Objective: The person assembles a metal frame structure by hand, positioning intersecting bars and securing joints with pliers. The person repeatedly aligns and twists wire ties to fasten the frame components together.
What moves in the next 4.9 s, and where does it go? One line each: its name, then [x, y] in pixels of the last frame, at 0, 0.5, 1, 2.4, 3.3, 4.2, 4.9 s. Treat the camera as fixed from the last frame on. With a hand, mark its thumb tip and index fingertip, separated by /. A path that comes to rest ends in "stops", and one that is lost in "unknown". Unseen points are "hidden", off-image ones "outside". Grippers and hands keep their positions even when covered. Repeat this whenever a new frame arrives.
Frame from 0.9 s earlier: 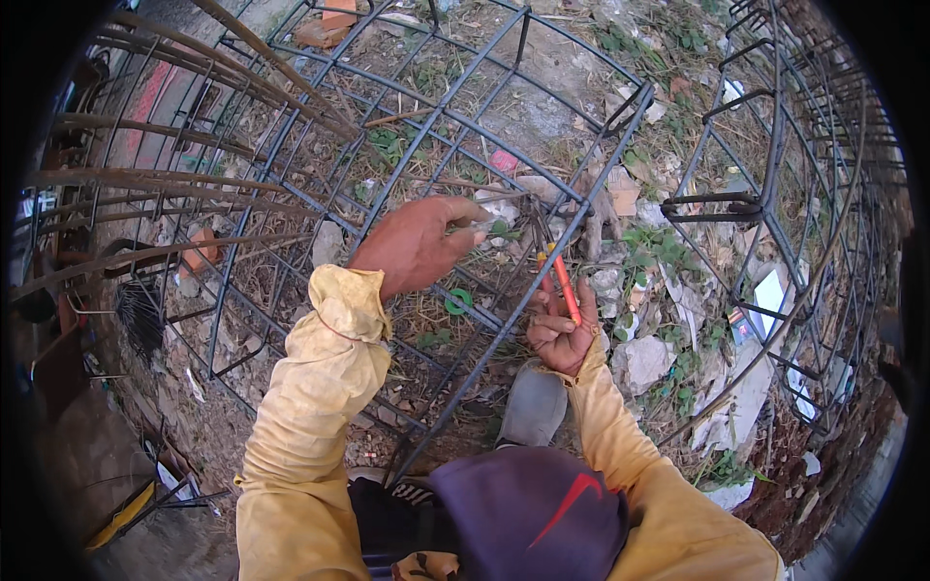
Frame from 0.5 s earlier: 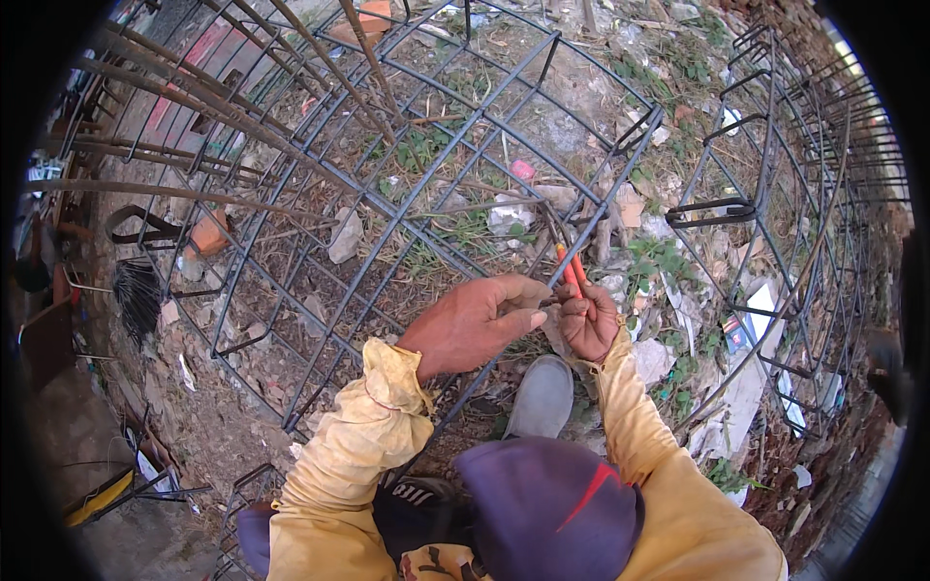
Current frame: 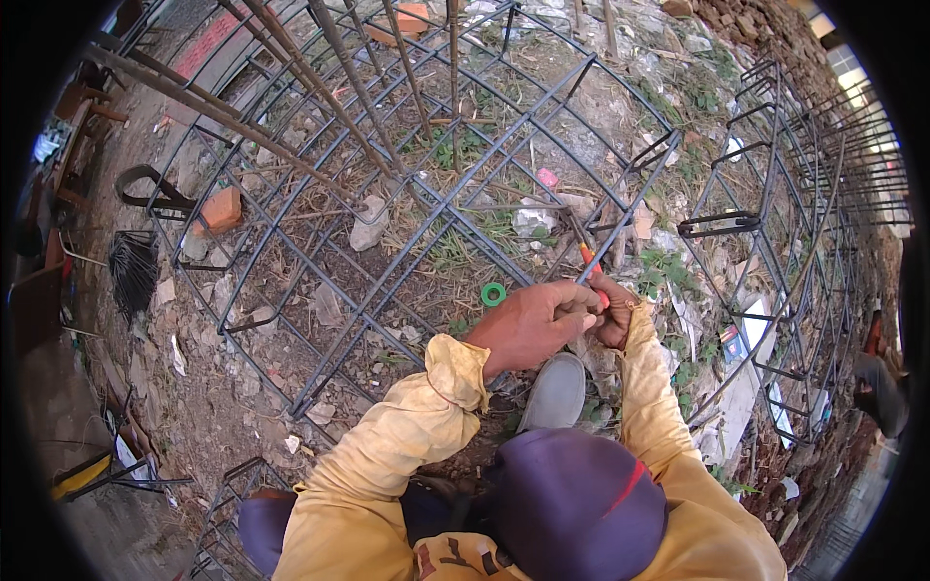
orange-handled pliers: [586, 251] [604, 260] [648, 315] [616, 191] [573, 179] [402, 201] [456, 207]
left hand: [586, 321]/[588, 310] [611, 329]/[617, 311] [584, 332]/[592, 287] [623, 225]/[602, 199] [579, 198]/[557, 167] [321, 122]/[386, 121] [367, 104]/[427, 123]
right hand: [590, 272]/[582, 281] [621, 279]/[595, 265] [662, 361]/[637, 347] [589, 278]/[564, 254] [564, 274]/[566, 276] [548, 275]/[543, 276] [694, 243]/[695, 231]

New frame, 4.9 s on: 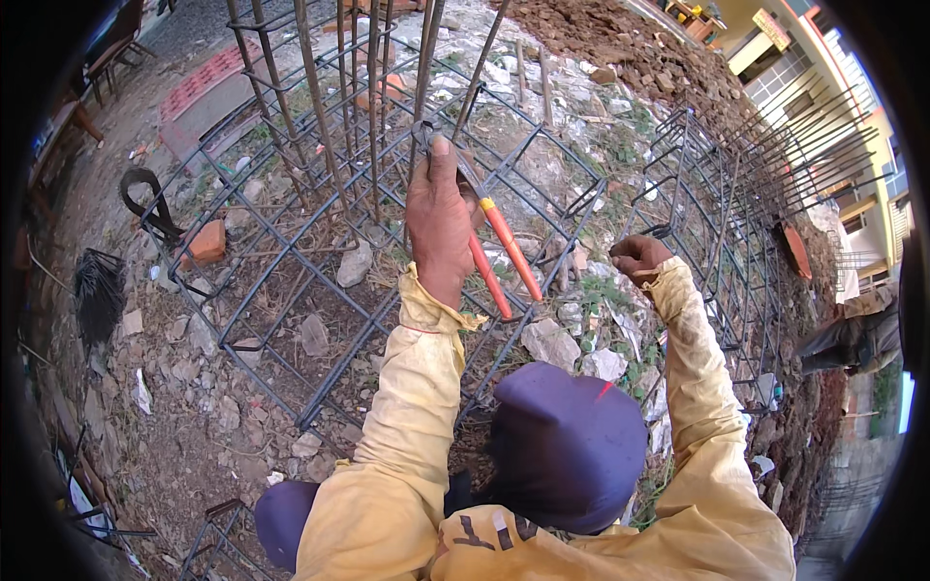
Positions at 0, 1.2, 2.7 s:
orange-handled pliers: [480, 215] [406, 183] [596, 256]
left hand: [432, 142]/[462, 161] [332, 144]/[374, 141] [592, 246]/[580, 263]
right hand: [623, 247]/[622, 241] [596, 286]/[600, 274] [620, 260]/[613, 265]

